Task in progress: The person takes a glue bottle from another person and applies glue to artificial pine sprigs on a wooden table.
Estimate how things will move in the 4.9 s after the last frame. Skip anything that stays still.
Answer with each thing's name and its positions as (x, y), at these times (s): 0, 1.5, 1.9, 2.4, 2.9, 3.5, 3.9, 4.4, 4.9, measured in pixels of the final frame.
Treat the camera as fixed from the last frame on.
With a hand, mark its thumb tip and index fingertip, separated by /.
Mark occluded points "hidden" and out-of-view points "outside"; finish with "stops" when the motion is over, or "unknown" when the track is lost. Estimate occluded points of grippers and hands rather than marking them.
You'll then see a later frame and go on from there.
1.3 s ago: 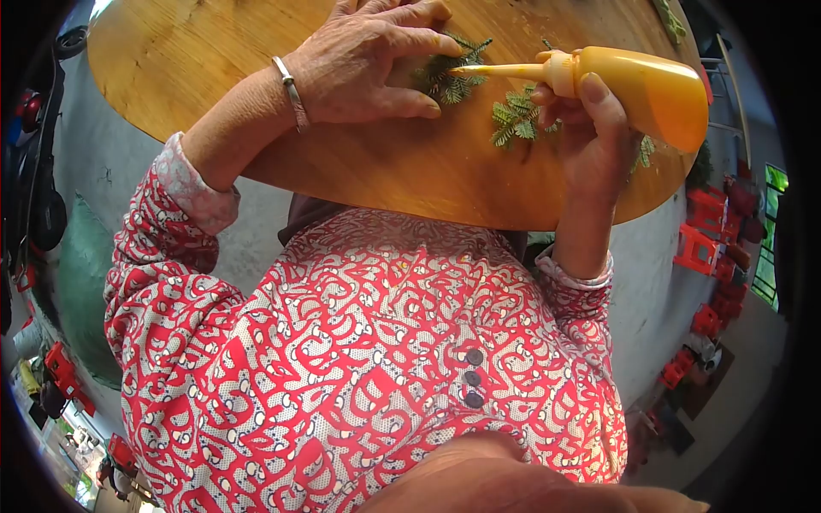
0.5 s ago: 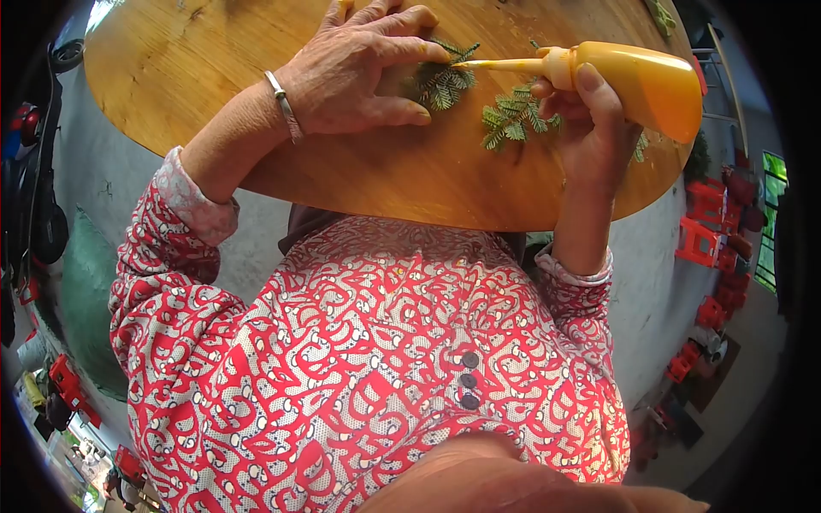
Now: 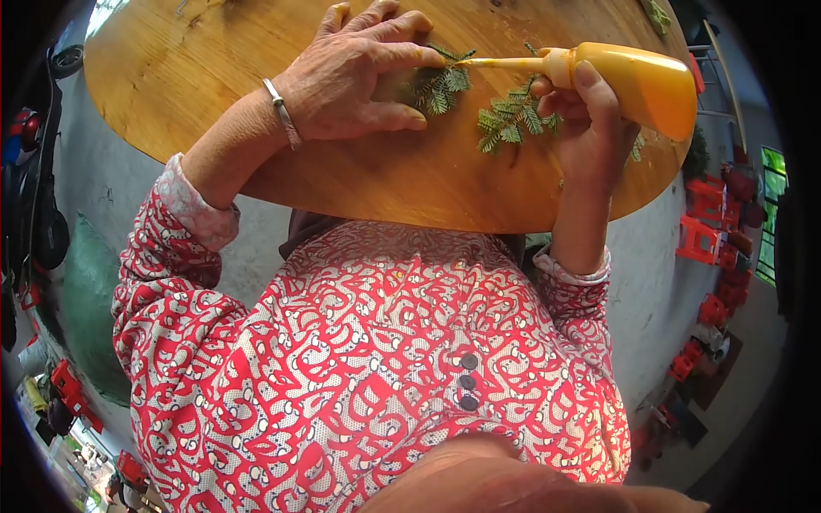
yellow glue squeeze bottle: (623, 85) (629, 86) (625, 84) (635, 91) (663, 161) (661, 168) (660, 171) (642, 146) (647, 155)
artificial pine sprig: (440, 82) (439, 81) (440, 78) (442, 79) (532, 102) (523, 97) stops
artificial pine sprig: hidden hidden hidden hidden hidden outside outside (397, 43) (406, 44)
artificial pine sprig: hidden hidden hidden hidden hidden outside outside (439, 10) outside
left hand: (400, 114)/(437, 58) (398, 110)/(429, 55) (398, 111)/(429, 57) (395, 108)/(429, 55) (473, 121)/(501, 75) outside (416, 19)/outside (369, 67)/(382, 20) outside
right hand: (579, 64)/(571, 54) (594, 66)/(581, 54) (588, 65)/(573, 54) (602, 69)/(589, 57) (657, 144)/(645, 122) (654, 155)/(643, 130) (652, 157)/(640, 129) (628, 132)/(608, 104) (632, 142)/(613, 111)

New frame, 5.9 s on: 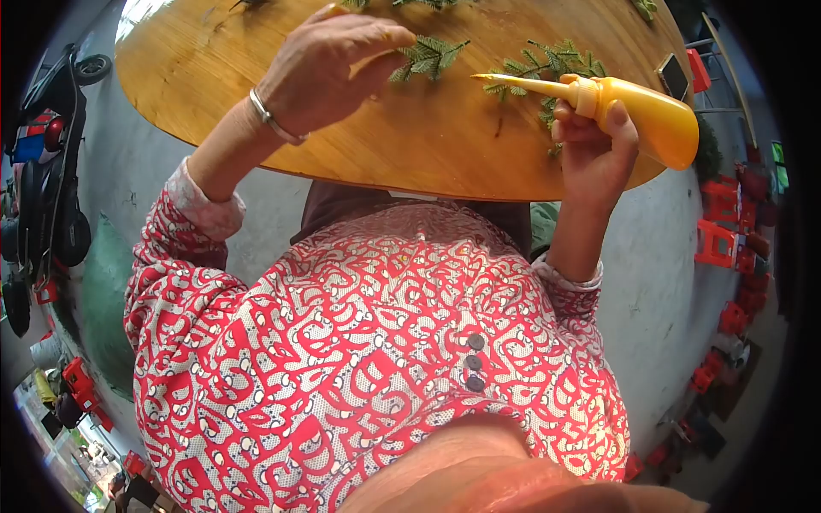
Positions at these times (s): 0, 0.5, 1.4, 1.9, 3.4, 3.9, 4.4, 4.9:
yellow glue squeeze bottle: (638, 115) (630, 104) (588, 64) (592, 63) (607, 69) (600, 66) (607, 70) (610, 72)
artificial pine sprig: (427, 56) (432, 63) (435, 69) (439, 66) (443, 63) stops
left hand: (390, 70)/(410, 45) (406, 84)/(437, 55) (409, 100)/(448, 49) (410, 101)/(445, 51) (411, 92)/(446, 53) (413, 92)/(447, 52) (415, 89)/(450, 52) (408, 88)/(443, 50)
right hand: (616, 102)/(590, 82) (603, 92)/(576, 75) (543, 64)/(530, 42) (543, 53)/(533, 49) (558, 53)/(559, 47) (545, 53)/(545, 46) (556, 54)/(556, 48) (562, 57)/(559, 50)

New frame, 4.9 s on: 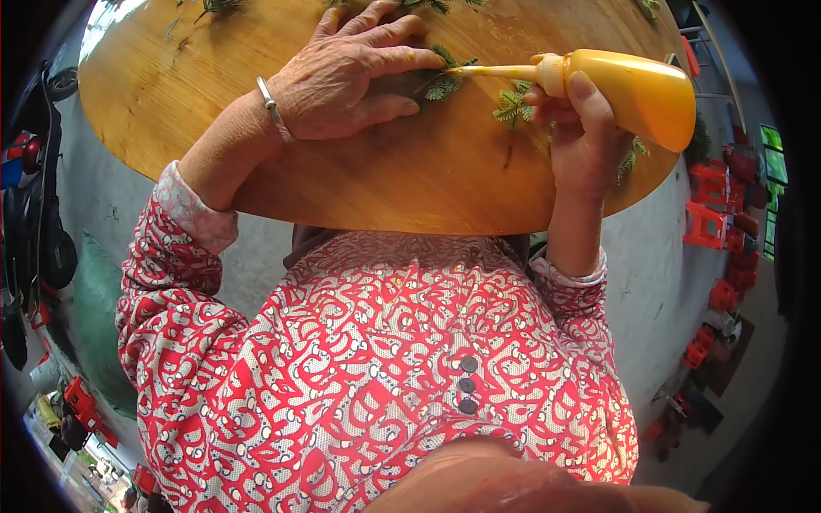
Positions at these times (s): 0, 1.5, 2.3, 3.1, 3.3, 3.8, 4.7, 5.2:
yellow glue squeeze bottle: (621, 91) (655, 135) (655, 151) (644, 133) (645, 125) (628, 95) (606, 69) (581, 61)
artificial pine sprig: (441, 77) (452, 86) (476, 121) stops
artificial pine sprig: (427, 5) (427, 5) (406, 18) (364, 27) (374, 26) (410, 54) (413, 72) (414, 75)
left hand: (397, 100)/(435, 57) (422, 102)/(453, 63) (392, 10)/(388, 13) (347, 52)/(350, 30) (350, 46)/(357, 25) (379, 77)/(387, 52) (383, 101)/(414, 58) (382, 106)/(416, 68)
right hand: (571, 73)/(566, 62) (630, 115)/(615, 96) (634, 130)/(619, 108) (616, 115)/(597, 93) (616, 108)/(597, 87) (583, 80)/(568, 62) (549, 58)/(535, 42) (540, 63)/(514, 37)

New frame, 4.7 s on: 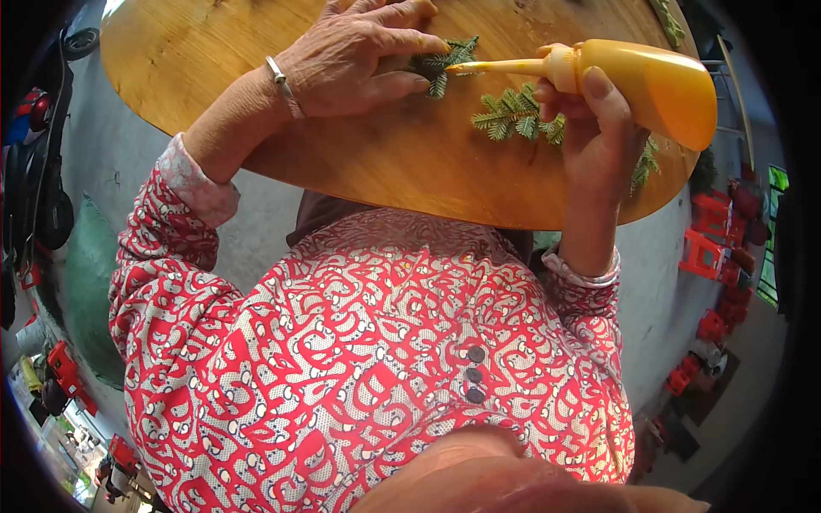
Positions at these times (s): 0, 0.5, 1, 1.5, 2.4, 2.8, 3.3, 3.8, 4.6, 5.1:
yellow glue squeeze bottle: (638, 86) (614, 75) (615, 71) (612, 51) (631, 58) (618, 55) (633, 62) (636, 62) (641, 63) (681, 93)
artificial pine sprig: (445, 63) (444, 65) (440, 62) (438, 61) (442, 63) (442, 63) (444, 64) (445, 65) (449, 66) (479, 97)
left hand: (415, 86)/(451, 48) (413, 90)/(454, 58) (407, 88)/(434, 57) (406, 89)/(433, 58) (401, 93)/(429, 58) (401, 92)/(429, 57) (395, 87)/(429, 53) (393, 87)/(430, 53) (395, 88)/(430, 54) (443, 116)/(476, 87)
right hand: (587, 67)/(574, 51) (575, 71)/(553, 42) (562, 57)/(550, 42) (571, 51)/(547, 25) (598, 53)/(570, 29) (585, 54)/(556, 30) (598, 53)/(576, 32) (599, 51)/(582, 32) (596, 45)/(586, 32) (643, 59)/(636, 50)

